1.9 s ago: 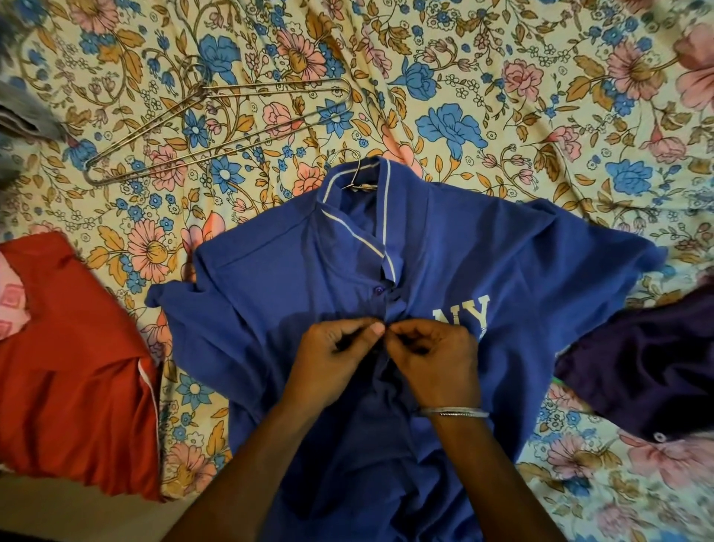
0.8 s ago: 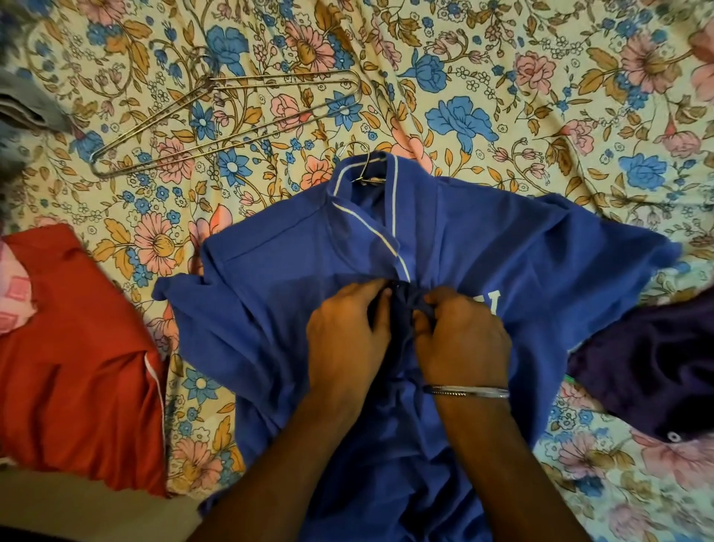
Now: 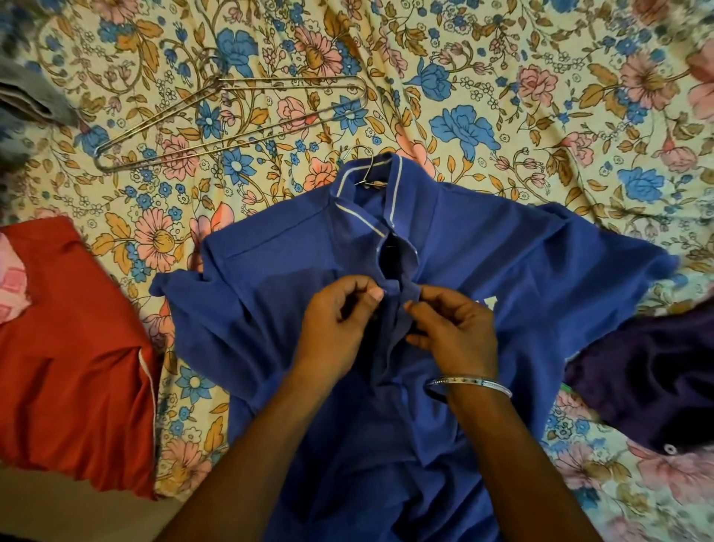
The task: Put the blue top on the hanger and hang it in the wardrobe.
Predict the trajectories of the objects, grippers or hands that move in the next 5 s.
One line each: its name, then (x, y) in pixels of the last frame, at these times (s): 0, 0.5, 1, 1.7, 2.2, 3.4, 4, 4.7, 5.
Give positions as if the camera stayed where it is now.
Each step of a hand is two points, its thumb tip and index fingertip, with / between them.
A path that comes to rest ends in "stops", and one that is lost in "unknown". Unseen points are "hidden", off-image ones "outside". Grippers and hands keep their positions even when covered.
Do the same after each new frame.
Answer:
left hand: (375, 292)/(382, 294) (390, 280)/(387, 295) (382, 284)/(387, 290) (379, 289)/(368, 297) (358, 243)/(353, 238) unknown
right hand: (409, 303)/(408, 288) (407, 297)/(406, 282) (404, 291)/(399, 285) (394, 300)/(394, 303) (375, 184)/(368, 156) unknown

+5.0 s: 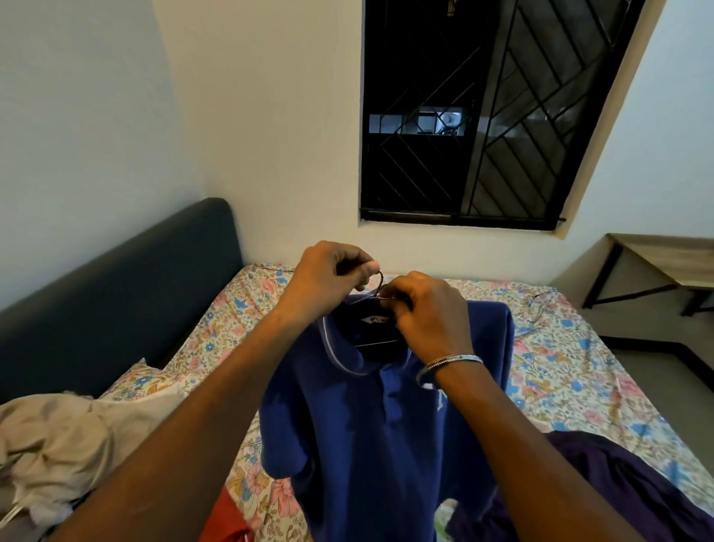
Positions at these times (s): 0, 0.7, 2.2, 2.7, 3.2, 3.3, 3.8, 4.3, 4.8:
blue NY polo shirt: (379, 430) (347, 430) (350, 412) (357, 431) (366, 442) (367, 441) (347, 422) (338, 429) (327, 443)
metal wire hanger: (375, 297) (361, 325) (367, 310) (366, 319) (365, 316) (364, 315) (366, 311) (350, 326) (325, 329)
left hand: (376, 263)/(375, 268) (368, 291)/(363, 307) (370, 271)/(366, 290) (372, 286)/(371, 300) (373, 282)/(368, 298) (369, 280)/(366, 297) (368, 279)/(369, 296) (357, 292)/(355, 311) (329, 300)/(327, 316)
right hand: (387, 296)/(383, 291) (399, 327)/(406, 341) (408, 302)/(410, 309) (379, 304)/(386, 310) (405, 293)/(409, 284) (406, 279)/(415, 290) (393, 305)/(402, 336) (377, 334)/(371, 334) (363, 361)/(367, 350)

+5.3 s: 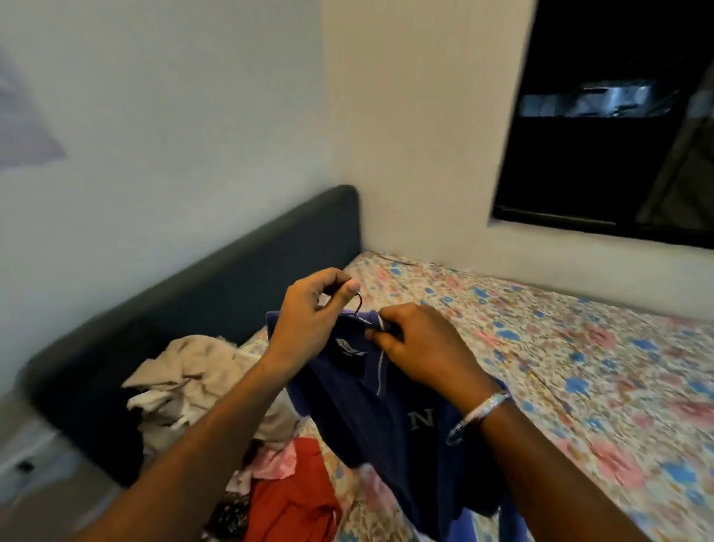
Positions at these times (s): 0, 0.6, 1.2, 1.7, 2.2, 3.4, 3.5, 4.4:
blue NY polo shirt: (402, 430) (206, 425) outside hidden hidden hidden hidden hidden
metal wire hanger: (356, 316) outside hidden hidden hidden hidden hidden hidden
left hand: (355, 281)/(354, 296) outside unknown
right hand: (368, 329)/(386, 338) (155, 312)/(172, 315) unknown

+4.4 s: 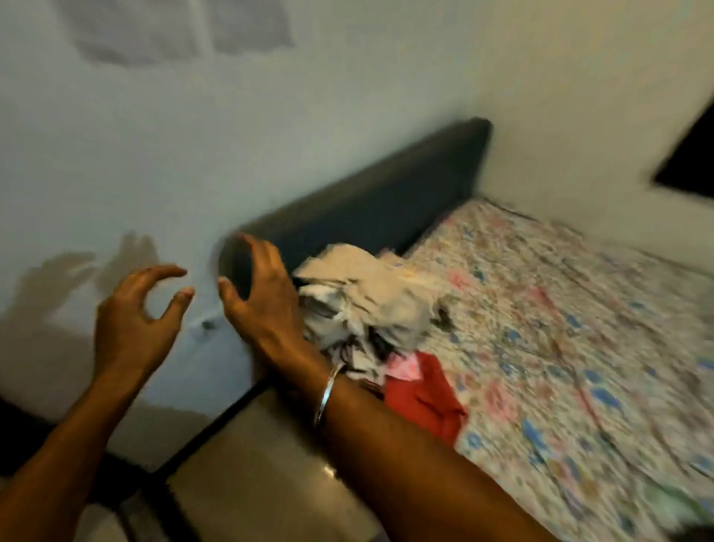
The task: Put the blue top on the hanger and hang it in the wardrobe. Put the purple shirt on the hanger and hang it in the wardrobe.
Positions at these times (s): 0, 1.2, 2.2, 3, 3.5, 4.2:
left hand: (193, 293)/(191, 274) outside outside outside outside outside/(684, 391)
right hand: (223, 279)/(243, 235) outside outside outside outside outside

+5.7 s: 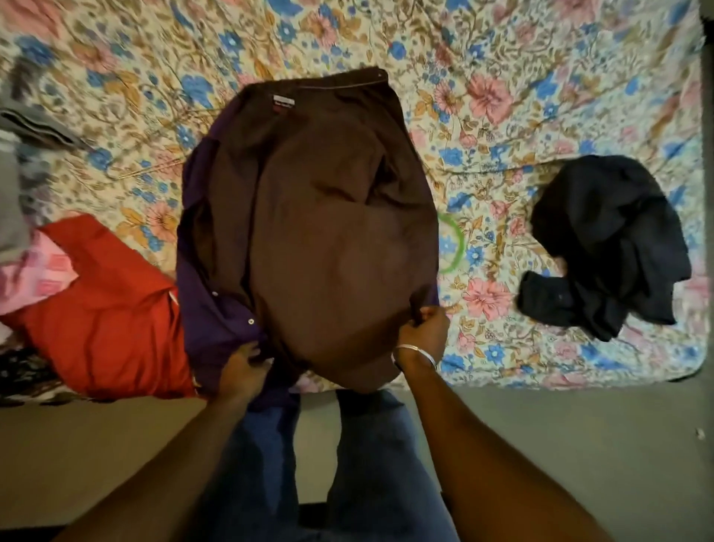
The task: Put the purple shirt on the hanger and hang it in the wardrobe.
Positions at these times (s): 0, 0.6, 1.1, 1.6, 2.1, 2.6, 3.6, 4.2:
purple button-up shirt: (312, 235) (314, 229) (311, 232) (316, 237) (317, 236) (320, 239) (297, 258) (296, 259)
left hand: (269, 368)/(255, 352) (273, 359)/(273, 355) (295, 356)/(296, 354) (338, 364)/(337, 363) (331, 362)/(333, 358) (315, 359)/(318, 355) (340, 336)/(345, 344) (330, 335)/(340, 346)
right hand: (413, 325)/(420, 313) (398, 321)/(402, 328) (407, 339)/(414, 351) (426, 362)/(438, 357) (392, 338)/(404, 335) (404, 331)/(403, 333) (354, 348)/(364, 344) (344, 352)/(350, 342)

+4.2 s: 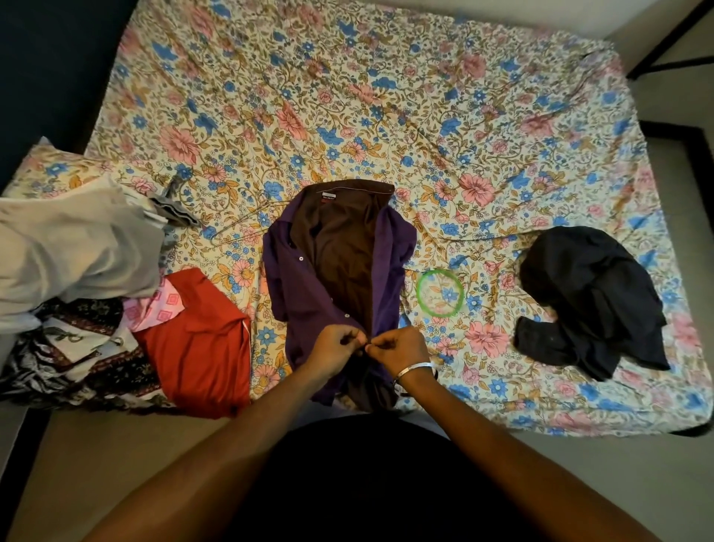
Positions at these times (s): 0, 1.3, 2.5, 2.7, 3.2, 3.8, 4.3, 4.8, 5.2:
left hand: (358, 341)/(364, 347) (361, 337)/(359, 324) (356, 336)/(338, 323) (356, 344)/(352, 327) (356, 334)/(359, 331) (352, 326)/(350, 327) (352, 326)/(351, 324) (353, 328)/(355, 325) (349, 333)/(356, 329)
right hand: (367, 349)/(371, 344) (366, 345)/(367, 343) (358, 368)/(361, 335) (360, 346)/(359, 338) (359, 333)/(362, 339) (369, 342)/(364, 332) (367, 339)/(366, 328) (359, 331)/(364, 330) (362, 337)/(367, 333)

